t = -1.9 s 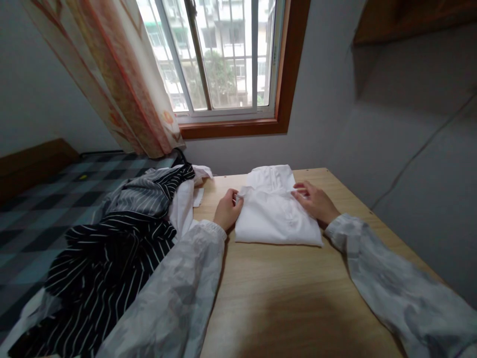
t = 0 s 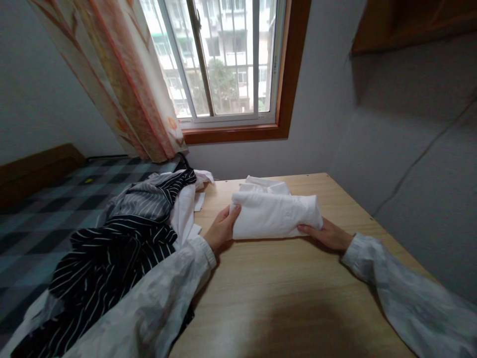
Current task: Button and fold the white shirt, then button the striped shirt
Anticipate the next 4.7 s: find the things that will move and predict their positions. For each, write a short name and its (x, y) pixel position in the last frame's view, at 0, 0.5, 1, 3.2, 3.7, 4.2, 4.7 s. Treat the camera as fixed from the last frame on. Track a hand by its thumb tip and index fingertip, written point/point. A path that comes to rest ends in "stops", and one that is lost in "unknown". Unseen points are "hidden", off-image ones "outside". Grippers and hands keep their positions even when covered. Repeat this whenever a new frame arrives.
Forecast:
white collared shirt: (274, 211) (272, 207) (265, 208) (268, 198) (266, 185) (260, 210) (259, 210)
left hand: (241, 205)/(248, 209) (236, 206)/(248, 213) (243, 211)/(244, 207) (282, 204)/(268, 197) (257, 188)/(260, 188) unknown
right hand: (298, 228)/(290, 217) (296, 199)/(290, 195) (280, 203)/(280, 202) unknown

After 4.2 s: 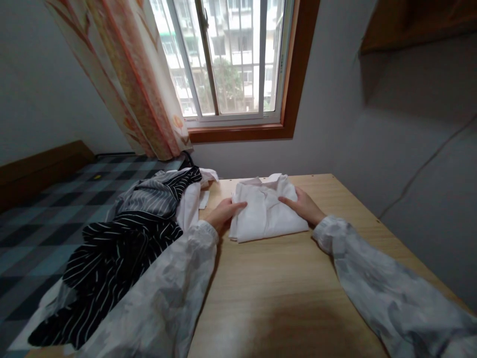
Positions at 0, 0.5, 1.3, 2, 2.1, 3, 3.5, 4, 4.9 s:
right hand: (280, 196)/(284, 192) (285, 195)/(288, 200) (290, 193)/(292, 197) (290, 196)/(290, 197) (287, 197)/(289, 199) (284, 196)/(288, 209) (286, 194)/(294, 205) (294, 189)/(289, 200) (285, 214)/(282, 205)

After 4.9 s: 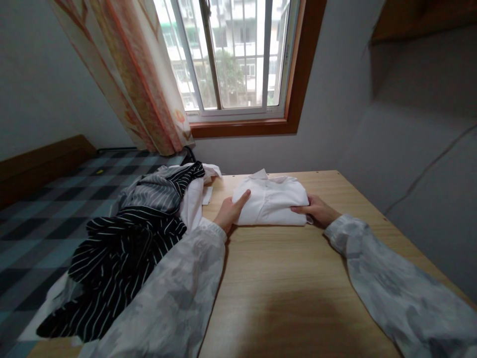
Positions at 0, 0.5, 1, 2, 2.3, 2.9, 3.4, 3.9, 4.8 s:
white collared shirt: (271, 200) (270, 199) (268, 198) (277, 189) (277, 188) (277, 187) (275, 190) (275, 192) (273, 196)
left hand: (252, 190)/(252, 198) (247, 191)/(244, 204) (240, 191)/(238, 205) (257, 205)/(246, 208) (252, 203)/(247, 207) (244, 195)/(240, 200) (249, 200)/(241, 202) (259, 209)/(251, 207) (251, 200)/(243, 211)
right hand: (290, 211)/(287, 202) (293, 206)/(289, 201) (290, 198)/(291, 206) (304, 190)/(304, 198) (303, 190)/(304, 199) (307, 186)/(303, 196) (300, 198)/(303, 206) (276, 213)/(269, 202) (273, 210)/(278, 217)

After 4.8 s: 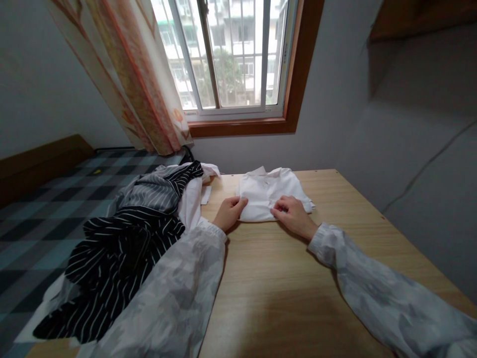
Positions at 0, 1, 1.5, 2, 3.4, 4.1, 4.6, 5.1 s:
white collared shirt: (272, 195) (268, 196) (267, 198) (267, 199) (266, 201) (264, 202) stops
right hand: (272, 209)/(277, 216) (289, 173)/(291, 182) (287, 179)/(292, 185) (291, 178)/(295, 189) (280, 196)/(284, 184) (265, 184)/(263, 172) (268, 190)/(270, 178) (275, 176)/(277, 175)

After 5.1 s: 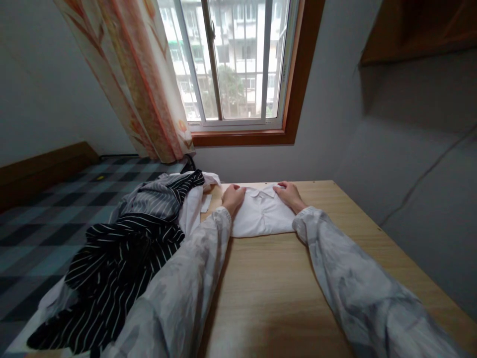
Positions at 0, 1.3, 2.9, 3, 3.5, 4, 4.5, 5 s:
white collared shirt: (261, 213) (260, 211) (253, 216) (254, 216) (254, 219) (253, 219) (254, 216) (267, 221)
left hand: (245, 187)/(241, 189) (228, 190)/(231, 187) (237, 189)/(235, 190) (239, 191)/(237, 188) (237, 193)/(237, 197) (237, 186)/(230, 196) (231, 192)/(232, 186) (264, 211)/(267, 202)
right hand: (274, 187)/(276, 186) (288, 181)/(285, 180) (242, 188)/(245, 196) (242, 188)/(247, 196) (240, 194)/(244, 199) (240, 191)/(243, 195) (267, 191)/(269, 189) (281, 200)/(282, 198)

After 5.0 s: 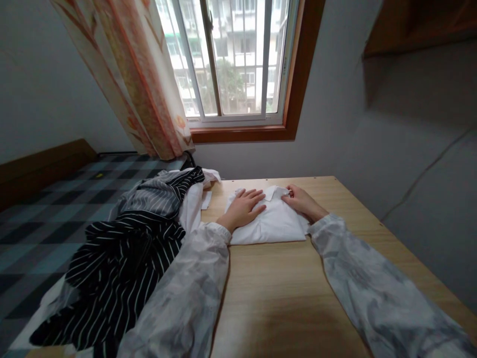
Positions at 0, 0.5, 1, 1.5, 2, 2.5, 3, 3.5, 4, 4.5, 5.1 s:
white collared shirt: (268, 217) (271, 217) (269, 217) (268, 217) (270, 219) (274, 220) (279, 215) (316, 194) (319, 193) stops
left hand: (265, 208)/(268, 198) (268, 211)/(272, 203) (263, 203)/(259, 189) (256, 204)/(253, 190) (269, 233)/(263, 206) (247, 230)/(246, 213) (256, 233)/(249, 215) (265, 234)/(263, 216) (265, 234)/(263, 216) (265, 234)/(263, 216) (252, 220)/(246, 209)

